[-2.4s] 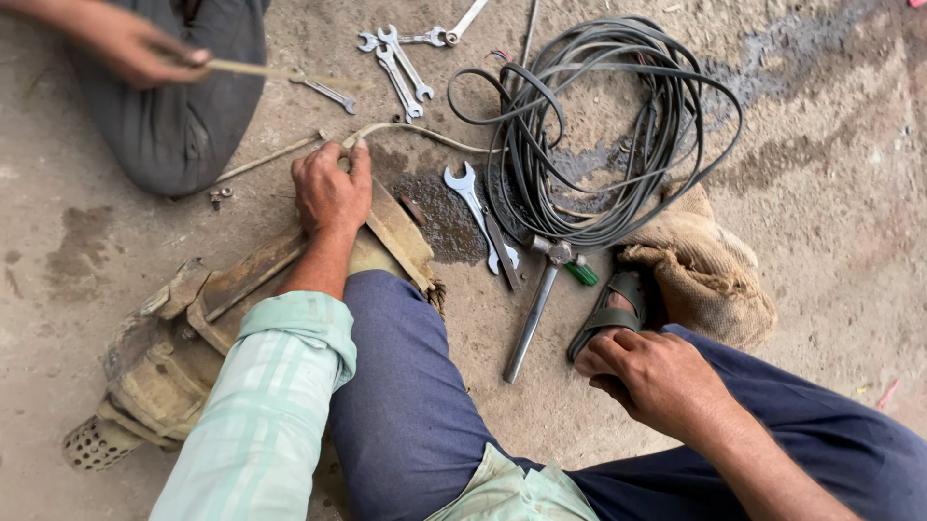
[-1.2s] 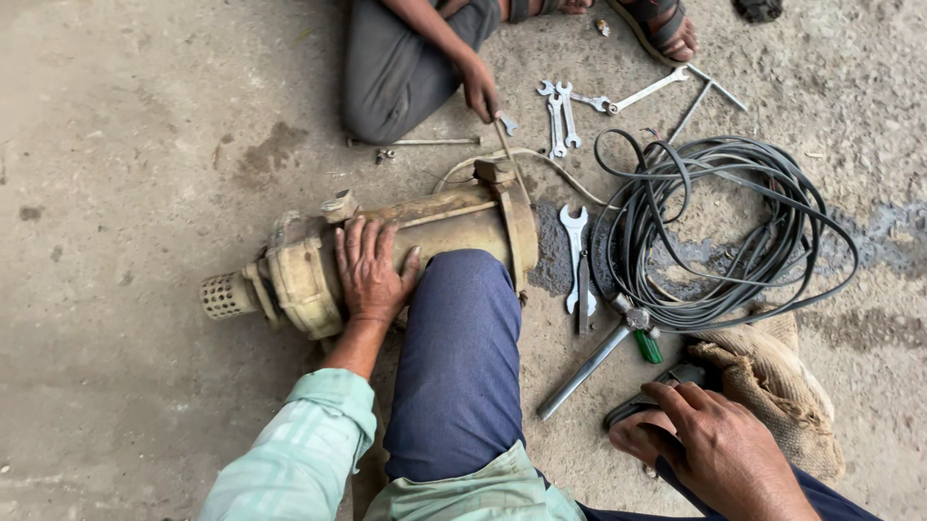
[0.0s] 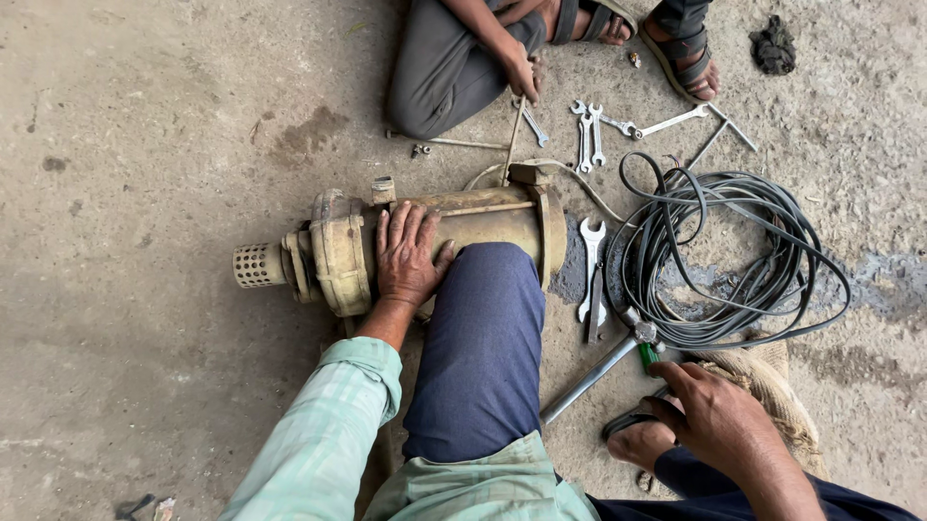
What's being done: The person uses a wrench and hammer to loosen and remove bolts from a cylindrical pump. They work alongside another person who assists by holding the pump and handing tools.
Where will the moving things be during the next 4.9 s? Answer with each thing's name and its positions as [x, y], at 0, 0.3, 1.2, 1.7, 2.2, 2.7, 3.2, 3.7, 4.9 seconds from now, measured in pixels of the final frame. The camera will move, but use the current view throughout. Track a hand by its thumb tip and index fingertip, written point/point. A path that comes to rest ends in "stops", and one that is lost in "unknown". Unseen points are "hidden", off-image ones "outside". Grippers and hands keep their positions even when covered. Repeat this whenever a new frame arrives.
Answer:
beige cylindrical pump: [413, 246] [413, 246] [413, 246] [415, 244] [412, 245] [426, 243] [425, 241] [417, 247] [434, 249]
burlap sack: [760, 391] [760, 391] [760, 391] [760, 391] [760, 391] [760, 391] [760, 391] [760, 391] outside
left hand: [455, 239]/[434, 209] [455, 241]/[434, 211] [453, 253]/[431, 222] [431, 269]/[419, 220] [425, 286]/[401, 201] [473, 259]/[448, 192] [490, 263]/[455, 197] [496, 265]/[465, 202] [496, 273]/[467, 214]
right hand: [650, 401]/[651, 365] [649, 403]/[651, 366] [687, 393]/[693, 342] [662, 339]/[670, 311] [662, 286]/[660, 260] [635, 264]/[629, 243] [651, 256]/[642, 239] [657, 241]/[651, 224] [705, 507]/[702, 478]

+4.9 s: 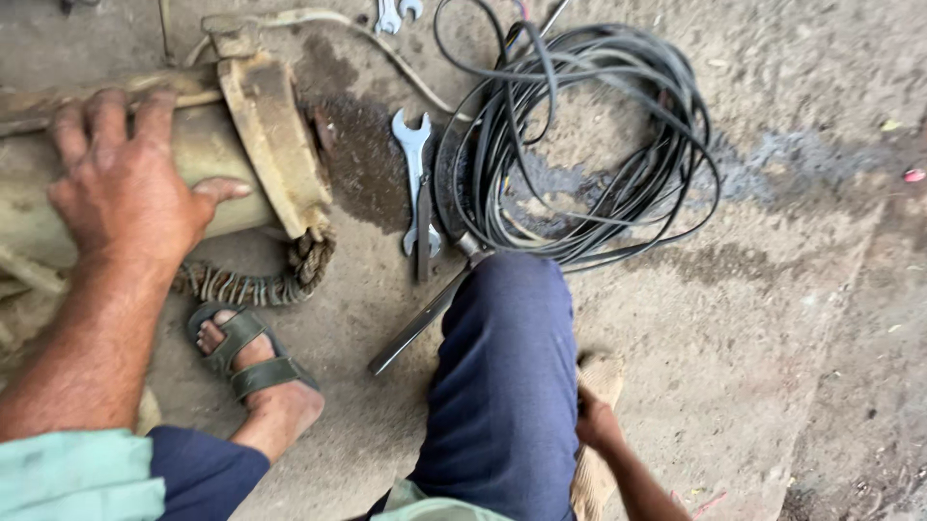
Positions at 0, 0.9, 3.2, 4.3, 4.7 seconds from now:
beige cylindrical pump: [94, 174] [33, 181] [54, 238] stops
left hand: [246, 197]/[163, 104] [242, 187]/[158, 81] [232, 399]/[218, 412] [511, 280]/[495, 274] [490, 203]/[470, 209]
right hand: [555, 412]/[559, 382] [666, 237]/[701, 256] [665, 196]/[681, 210] [731, 249]/[731, 257] [906, 213]/[886, 201]

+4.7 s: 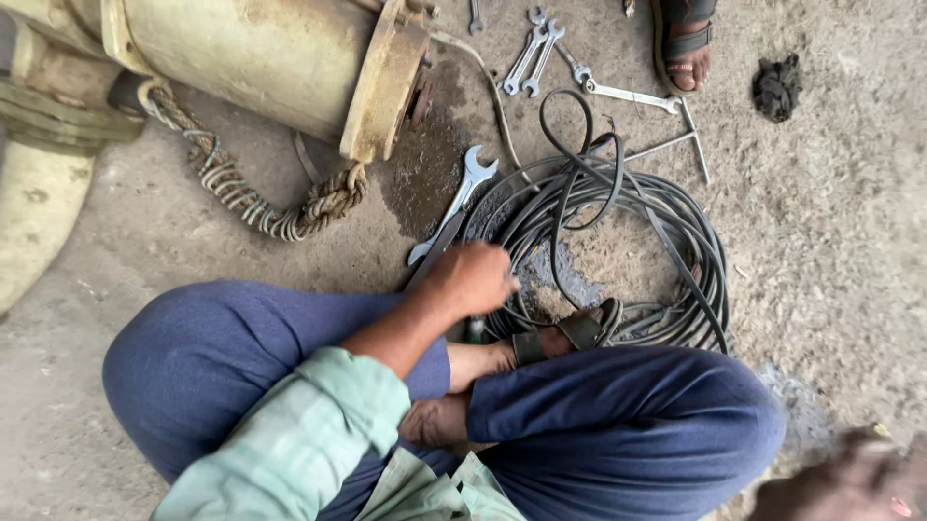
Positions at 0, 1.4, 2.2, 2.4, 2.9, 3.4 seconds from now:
metal-handled hammer: hidden [467, 273] [438, 273] [445, 267] stops
dark flat metal chisel: [437, 246] hidden [322, 244] [338, 251] stops
left hand: [512, 284]/[490, 282] [466, 221]/[460, 198] [396, 251]/[388, 239] [416, 219]/[418, 214] [437, 210]/[442, 201] [441, 216]/[427, 182]
right hand: [921, 458]/[895, 449] [436, 293]/[451, 299] [403, 285]/[414, 255] [400, 281]/[418, 256] [417, 271]/[433, 247] [433, 274]/[444, 247]

